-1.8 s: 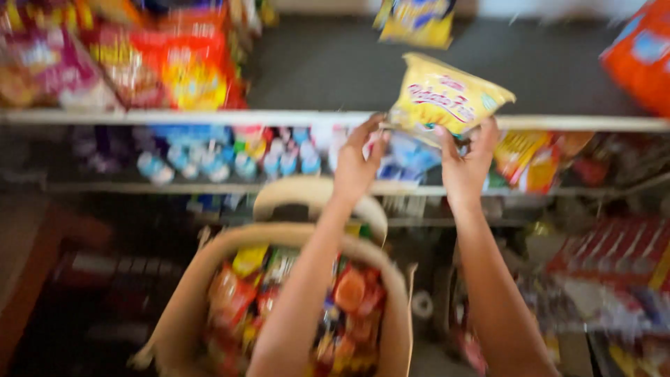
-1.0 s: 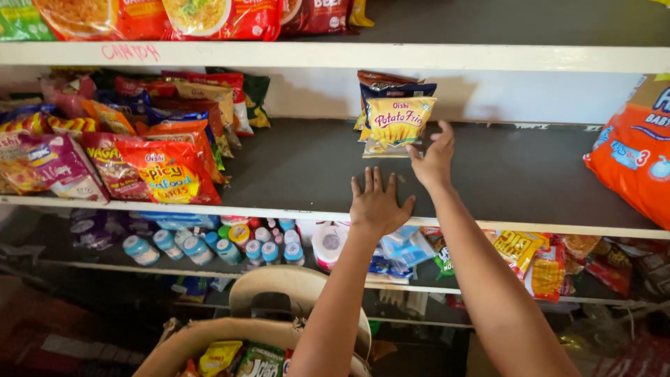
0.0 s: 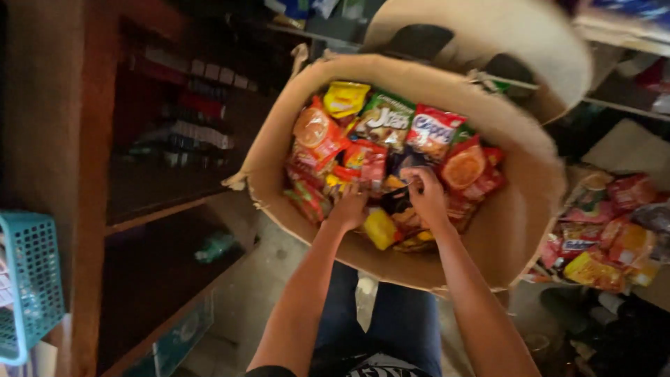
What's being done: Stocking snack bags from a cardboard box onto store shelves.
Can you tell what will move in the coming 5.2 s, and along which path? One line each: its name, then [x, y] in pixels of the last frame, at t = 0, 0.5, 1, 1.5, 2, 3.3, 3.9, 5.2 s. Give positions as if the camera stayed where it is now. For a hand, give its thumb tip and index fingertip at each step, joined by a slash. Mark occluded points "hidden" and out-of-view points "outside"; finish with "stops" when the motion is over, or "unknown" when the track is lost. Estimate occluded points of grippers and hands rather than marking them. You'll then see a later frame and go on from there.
red Spicy Seafood Curls bag: [359, 153] [359, 153] [367, 157] [563, 77] outside hidden hidden outside
green Mang Juan chicharron bag: [384, 119] [384, 119] [384, 119] [384, 119] [384, 119] [384, 119] [384, 119] outside
left hand: [367, 211]/[369, 191] [355, 213]/[360, 194] [346, 175]/[322, 152] [545, 100]/[522, 48] outside [389, 191]/[391, 162] [351, 196]/[349, 184] outside
right hand: [408, 178]/[406, 171] [382, 154]/[390, 147] [395, 158]/[394, 154] [542, 125]/[561, 85] outside [510, 153]/[517, 129] [384, 176]/[373, 158] outside

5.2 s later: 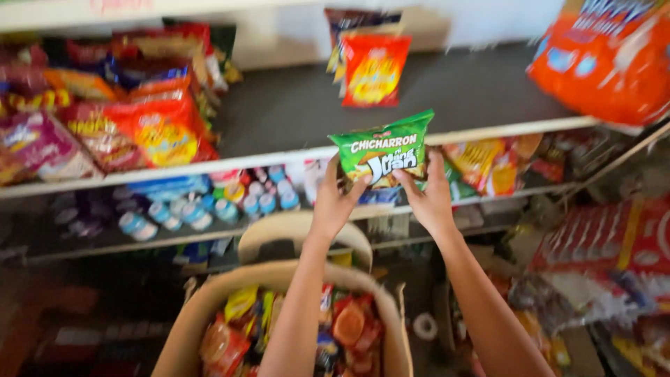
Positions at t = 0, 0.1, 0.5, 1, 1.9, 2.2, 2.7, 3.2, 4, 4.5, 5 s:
green Mang Juan chicharron bag: [383, 153] [396, 127] [374, 97] [381, 77] stops
striped Oishi Prawn Crackers bag: hidden hidden hidden [301, 312] [301, 312] [253, 257] [255, 269] [279, 245] [381, 106] [394, 83] [394, 83]
left hand: [369, 180]/[348, 156] [380, 154]/[352, 125] [355, 120]/[328, 96] [354, 141]/[339, 119] [308, 326]/[305, 317] [295, 322]/[292, 309] [287, 325]/[281, 313] [323, 249]/[310, 232] [373, 187]/[356, 142] [366, 255]/[354, 219] [320, 320]/[305, 303]
right hand: [397, 170]/[419, 150] [408, 145]/[428, 130] [386, 123]/[408, 94] [395, 134]/[406, 127] [324, 304]/[314, 298] [310, 287]/[306, 272] [311, 294]/[307, 287] [330, 260]/[348, 224] [384, 129]/[397, 116] [394, 208]/[401, 188] [321, 303]/[312, 297]

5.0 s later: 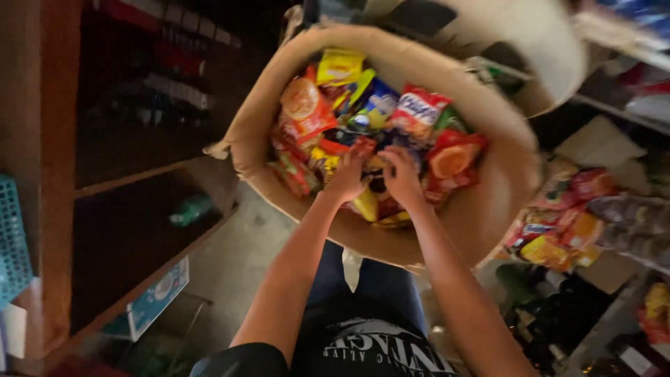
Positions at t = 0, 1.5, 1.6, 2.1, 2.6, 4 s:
blue Oishi Fish Crackers bag: [373, 107] [378, 110] [404, 123] [669, 101] outside outside
left hand: [372, 177]/[362, 151] [379, 118]/[377, 110] [411, 125]/[405, 108] outside outside outside
right hand: [386, 166]/[380, 154] [401, 181]/[396, 161] [446, 181]/[477, 152] outside outside outside

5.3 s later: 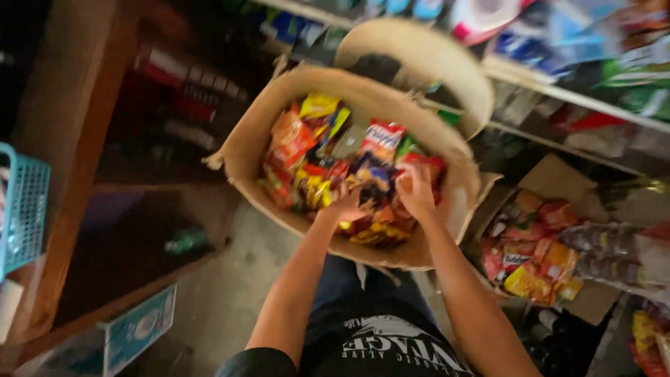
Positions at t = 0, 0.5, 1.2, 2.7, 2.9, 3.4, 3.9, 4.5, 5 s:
black and red Piattos bag: [370, 195] [370, 195] [370, 195] [381, 108] [446, 50] outside outside hidden hidden
dark blue Piattos bag: [374, 173] [374, 173] [323, 112] [310, 188] [310, 188] hidden hidden hidden hidden
left hand: [373, 211]/[366, 180] [314, 181]/[313, 170] [310, 190]/[308, 169] [366, 53]/[371, 45] outside outside outside outside [368, 126]/[383, 100]
right hand: [398, 180]/[405, 162] [392, 192]/[392, 193] [343, 114]/[341, 109] [418, 150]/[441, 122] [449, 96]/[474, 67] outside outside outside [420, 96]/[419, 77]

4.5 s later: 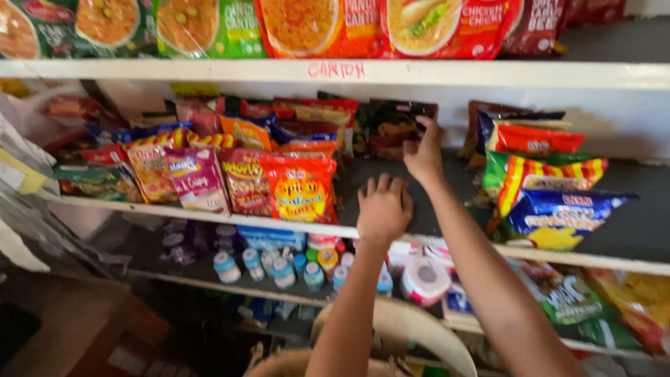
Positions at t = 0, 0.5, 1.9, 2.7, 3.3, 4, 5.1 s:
dark blue Piattos bag: hidden hidden [379, 312] [399, 136] [387, 121] hidden hidden
orange instant noodle packet: outside outside outside outside outside outside [367, 356]
left hand: [406, 194]/[402, 185] [371, 357]/[379, 328] [368, 295]/[348, 279] [419, 201]/[402, 178] [414, 196]/[400, 175] [384, 286]/[391, 269] outside
right hand: [408, 142]/[421, 117] [412, 324]/[405, 309] [410, 330]/[414, 314] [400, 150]/[421, 126] [380, 152]/[427, 109] [395, 306]/[399, 283] [378, 367]/[381, 353]

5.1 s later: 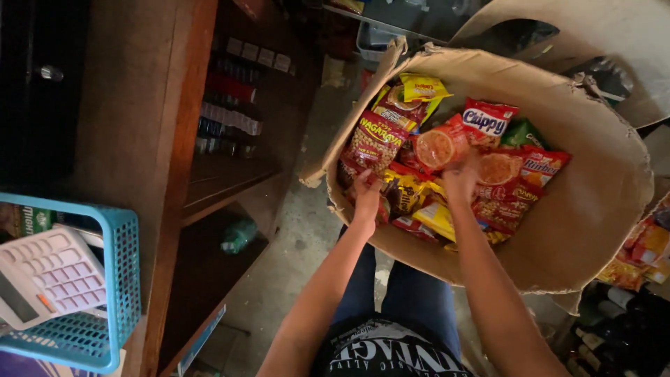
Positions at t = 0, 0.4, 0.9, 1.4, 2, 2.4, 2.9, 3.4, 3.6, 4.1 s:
red Nagaraya nut bag: [377, 140] [370, 147] [439, 176] outside outside outside outside hidden hidden hidden
striped Oishi Prawn Crackers bag: hidden hidden [400, 173] [400, 173] [400, 173] [400, 173] [400, 173] [400, 173] [436, 136] [452, 149]
orange instant noodle packet: [441, 147] [431, 167] [431, 167] [431, 167] [431, 167] [431, 167] [431, 167] [431, 167] [431, 167] hidden
left hand: [379, 181]/[369, 172] [365, 182]/[351, 172] [418, 175]/[406, 168] outside outside outside outside [409, 193]/[411, 169] [409, 188]/[405, 169] [445, 153]/[428, 141]
right hand: [449, 158]/[456, 145] [382, 156]/[388, 150] [453, 182]/[456, 165] outside outside outside outside [472, 165]/[465, 153] [444, 164]/[436, 149] [478, 170]/[474, 161]

